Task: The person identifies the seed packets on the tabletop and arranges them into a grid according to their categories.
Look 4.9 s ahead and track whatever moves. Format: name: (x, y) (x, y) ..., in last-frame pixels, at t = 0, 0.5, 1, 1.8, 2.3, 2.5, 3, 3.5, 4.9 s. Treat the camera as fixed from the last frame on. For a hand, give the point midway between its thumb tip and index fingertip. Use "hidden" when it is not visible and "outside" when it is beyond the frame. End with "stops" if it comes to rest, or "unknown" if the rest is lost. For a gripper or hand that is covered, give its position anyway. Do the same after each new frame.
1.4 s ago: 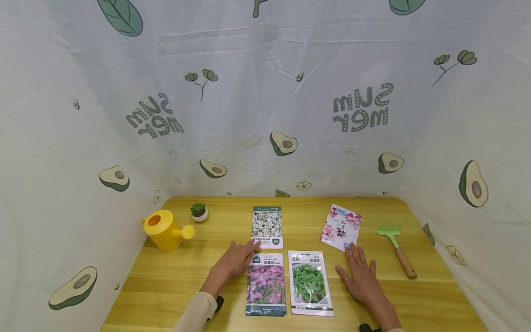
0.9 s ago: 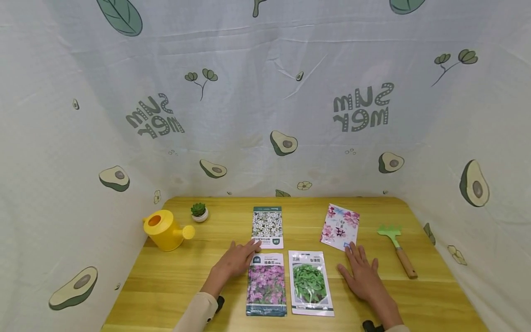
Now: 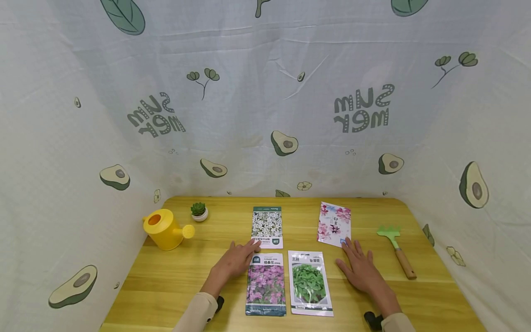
white seed packet with pink blossoms: (334, 225) (332, 224) (329, 223) (322, 221) (318, 221) (316, 221) (312, 221) (308, 222) (303, 225)

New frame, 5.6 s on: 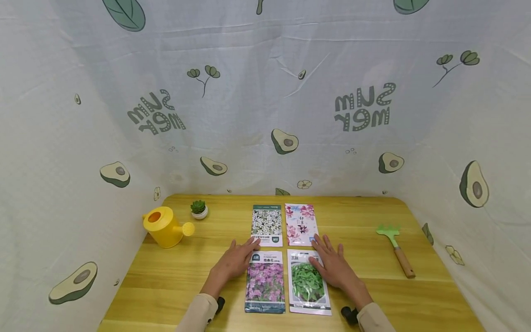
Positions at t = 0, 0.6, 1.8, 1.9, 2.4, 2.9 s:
left hand: (267, 251) (268, 252) (268, 252) (268, 252) (272, 254) (288, 275)

